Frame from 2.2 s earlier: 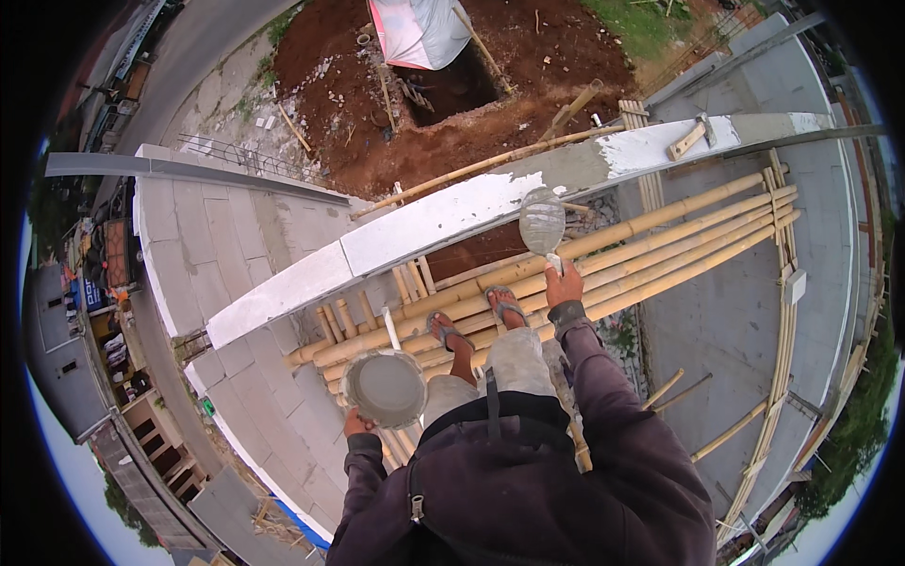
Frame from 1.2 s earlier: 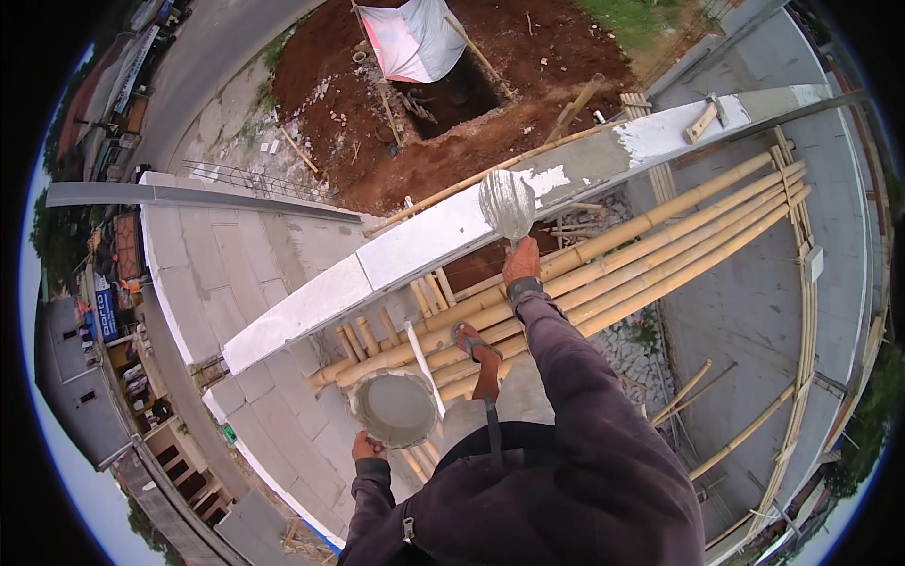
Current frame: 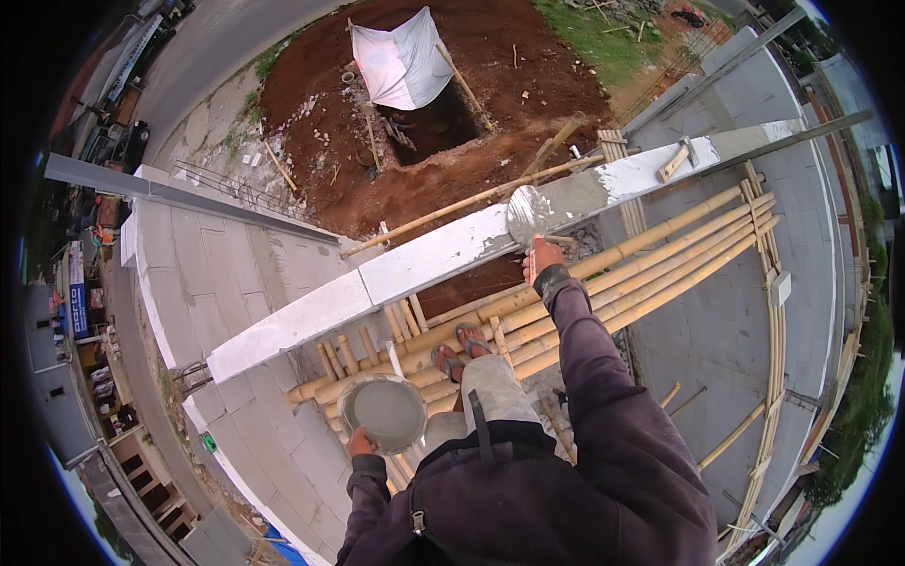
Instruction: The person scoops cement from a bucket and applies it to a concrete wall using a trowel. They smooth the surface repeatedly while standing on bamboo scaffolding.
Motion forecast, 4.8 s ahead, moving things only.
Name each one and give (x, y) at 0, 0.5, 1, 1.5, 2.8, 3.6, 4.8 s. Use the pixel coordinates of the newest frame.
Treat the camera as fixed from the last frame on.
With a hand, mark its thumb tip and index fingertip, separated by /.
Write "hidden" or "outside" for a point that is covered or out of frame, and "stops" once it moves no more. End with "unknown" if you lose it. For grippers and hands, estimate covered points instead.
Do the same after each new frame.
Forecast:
round-bladed metal trowel: (529, 218) (404, 363) (436, 295) (401, 268) (416, 249) (448, 250) (541, 214)
small cement bucket: (383, 413) (392, 384) (407, 371) (387, 424) (374, 404) (382, 496) (365, 492)
left hand: (360, 426)/(364, 430) (389, 404)/(393, 413) (396, 385)/(402, 391) (369, 447)/(376, 446) (351, 425)/(358, 432) (362, 524)/(368, 522) (342, 521)/(350, 524)
right hand: (538, 235)/(531, 252) (423, 383)/(428, 376) (476, 315)/(483, 306) (446, 282)/(450, 269) (458, 271)/(462, 256) (467, 279)/(480, 277) (544, 235)/(543, 248)

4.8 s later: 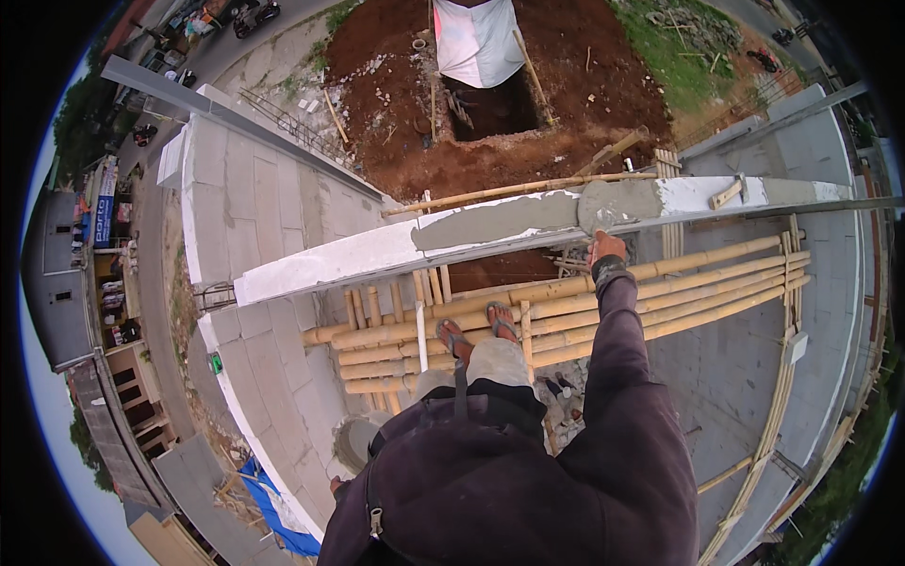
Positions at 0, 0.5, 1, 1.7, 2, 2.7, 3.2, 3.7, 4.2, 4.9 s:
round-bladed metal trowel: (598, 209) (484, 236) (612, 209) (447, 233) (447, 221) (454, 198) (506, 204) (479, 306) (485, 287) (602, 213)
small cement bucket: (361, 443) (367, 429) (366, 417) (387, 379) (398, 370) (401, 372) (413, 372) (423, 355) (442, 329) (392, 382)
left hand: (330, 467)/(337, 472) (329, 457)/(336, 464) (327, 441)/(333, 449) (353, 401)/(359, 404) (371, 385)/(376, 391) (382, 386)/(388, 392) (394, 389)/(400, 391) (417, 367)/(423, 373) (431, 341)/(434, 349) (364, 395)/(367, 402)
right hand: (597, 230)/(593, 242) (491, 263)/(501, 265) (616, 232)/(609, 244) (455, 268)/(465, 276) (461, 227)/(472, 244) (484, 221)/(487, 210) (532, 223)/(533, 219) (513, 326)/(517, 315) (527, 318)/(533, 309) (634, 246)/(639, 234)

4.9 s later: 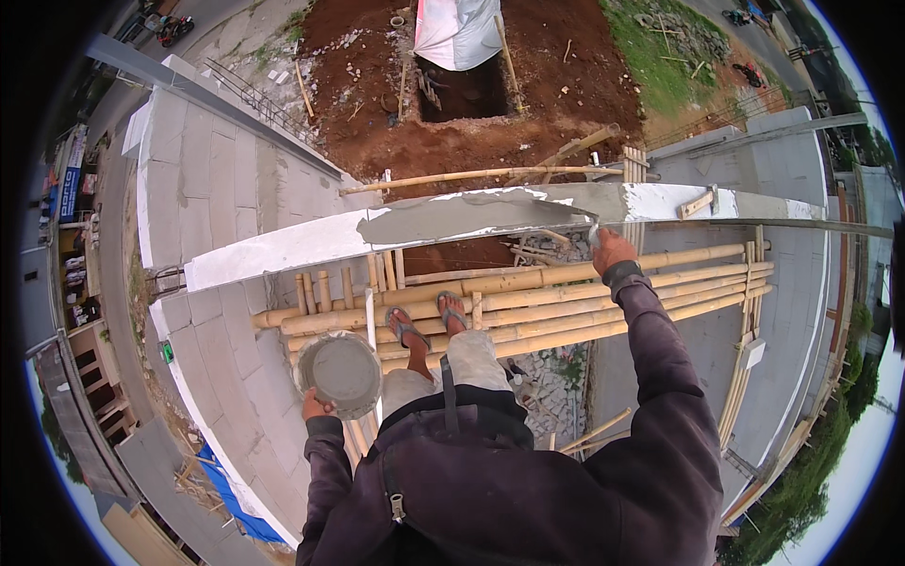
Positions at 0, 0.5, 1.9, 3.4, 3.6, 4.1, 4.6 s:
round-bladed metal trowel: (563, 212) (528, 195) (533, 201) (360, 275) (421, 254) (490, 220) (479, 244)
small cement bucket: (339, 375) (330, 402) (341, 402) (333, 388) (333, 386) (328, 386) (324, 376)
left hand: (311, 388)/(314, 395) (296, 423)/(304, 429) (309, 425)/(316, 424) (296, 407)/(301, 415) (297, 405)/(301, 417) (291, 403)/(296, 403) (285, 391)/(289, 397)
right hand: (594, 250)/(600, 238) (554, 240)/(557, 230) (542, 221)/(550, 231) (381, 297)/(393, 296) (431, 282)/(444, 283) (486, 258)/(494, 264) (485, 276)/(493, 283)

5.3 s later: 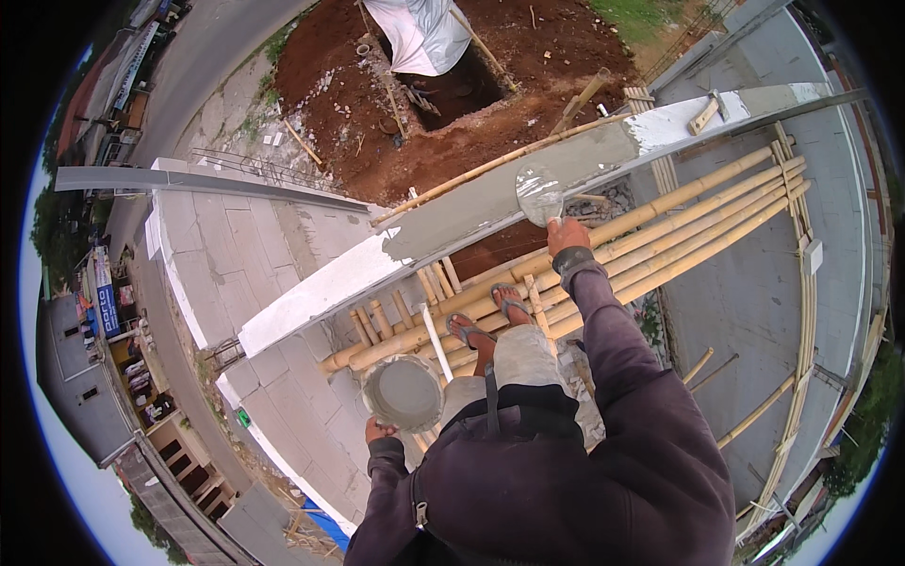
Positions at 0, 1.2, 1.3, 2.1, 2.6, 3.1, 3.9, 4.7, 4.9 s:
round-bladed metal trowel: (540, 197) (408, 236) (406, 232) (391, 236) (380, 249) (377, 281) (405, 216) (437, 246) (482, 224)
small cement bucket: (403, 393) (428, 419) (429, 418) (421, 409) (412, 404) (414, 407) (422, 417) (410, 408) (406, 404)
left hand: (370, 417)/(376, 420) (412, 443)/(419, 444) (415, 444)/(420, 444) (404, 433)/(411, 434) (395, 427)/(400, 425) (395, 428)/(401, 432) (408, 438)/(414, 440) (386, 427)/(393, 426) (378, 421)/(386, 420)
right hand: (553, 220)/(563, 227) (423, 244)/(439, 239) (415, 237)/(429, 230) (413, 255)/(430, 255) (404, 263)/(410, 279) (401, 290)/(417, 284) (442, 239)/(442, 217) (445, 272)/(457, 266) (496, 248)/(506, 247)

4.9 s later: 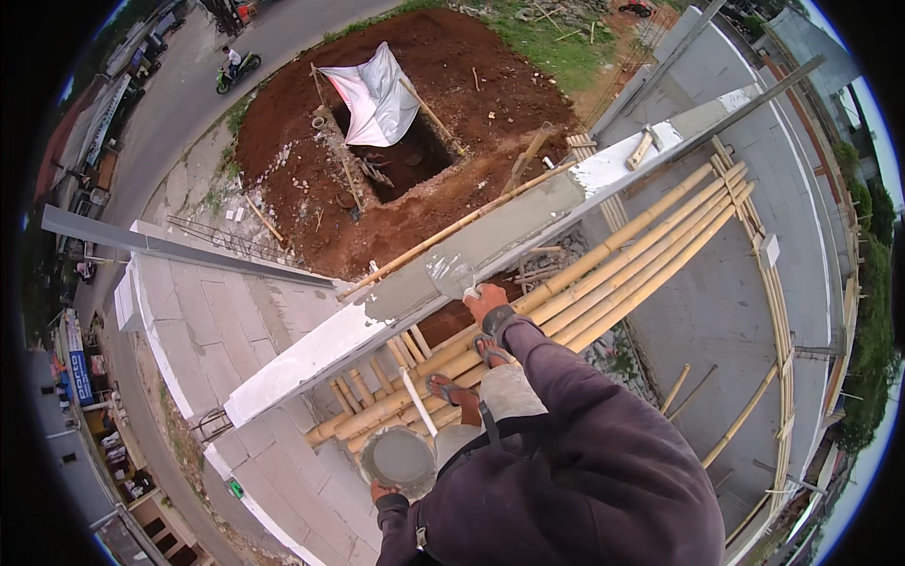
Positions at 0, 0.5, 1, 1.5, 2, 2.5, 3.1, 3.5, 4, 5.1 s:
round-bladed metal trowel: (452, 277) (597, 173) (515, 243) (507, 326) (567, 189) (561, 180) (561, 170) (608, 203) (571, 335) (502, 230)
small cement bucket: (399, 460) (400, 430) (446, 371) (499, 327) (491, 330) (457, 370) (477, 356) (504, 327) (550, 310) (550, 324)
left hand: (373, 479)/(381, 477) (369, 450)/(376, 452) (419, 385)/(421, 392) (492, 340)/(492, 347) (489, 340)/(489, 347) (451, 376)/(453, 379) (468, 366)/(471, 369) (522, 331)/(520, 340) (562, 321)/(557, 330) (506, 343)/(502, 340)
right hand: (468, 298)/(476, 296) (597, 195)/(597, 200) (531, 266)/(533, 271) (522, 348)/(527, 343) (599, 223)/(602, 209) (596, 198)/(592, 182) (587, 202)/(593, 197) (611, 236)/(615, 244) (571, 355)/(573, 360) (540, 244)/(549, 250)

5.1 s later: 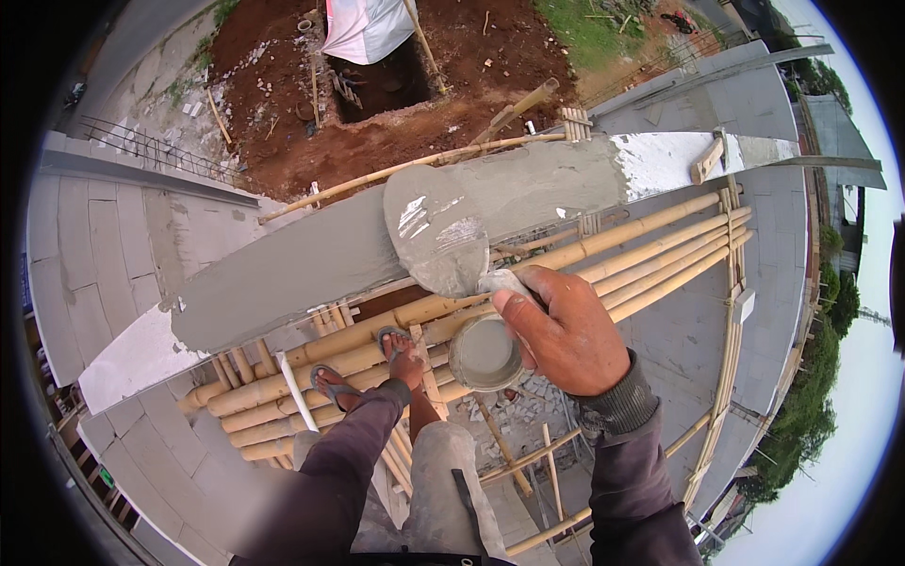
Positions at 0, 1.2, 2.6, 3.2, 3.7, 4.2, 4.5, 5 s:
round-bladed metal trowel: (438, 233) (396, 393) hidden hidden hidden (483, 384) stops
left hand: (420, 359)/(415, 352) (294, 508)/(296, 506) (358, 545)/(359, 548) (434, 537)/(435, 535) (426, 564)/(428, 565) (386, 499)/(397, 500) (405, 459)/(412, 459) (402, 416)/(411, 415)
right hand: (520, 296)/(531, 307) (423, 449)/(441, 435) (460, 311)/(468, 313) (219, 386)/(225, 382) (190, 390)/(190, 388) (197, 514)/(199, 510) (228, 526)/(230, 522) (232, 516)/(230, 510)

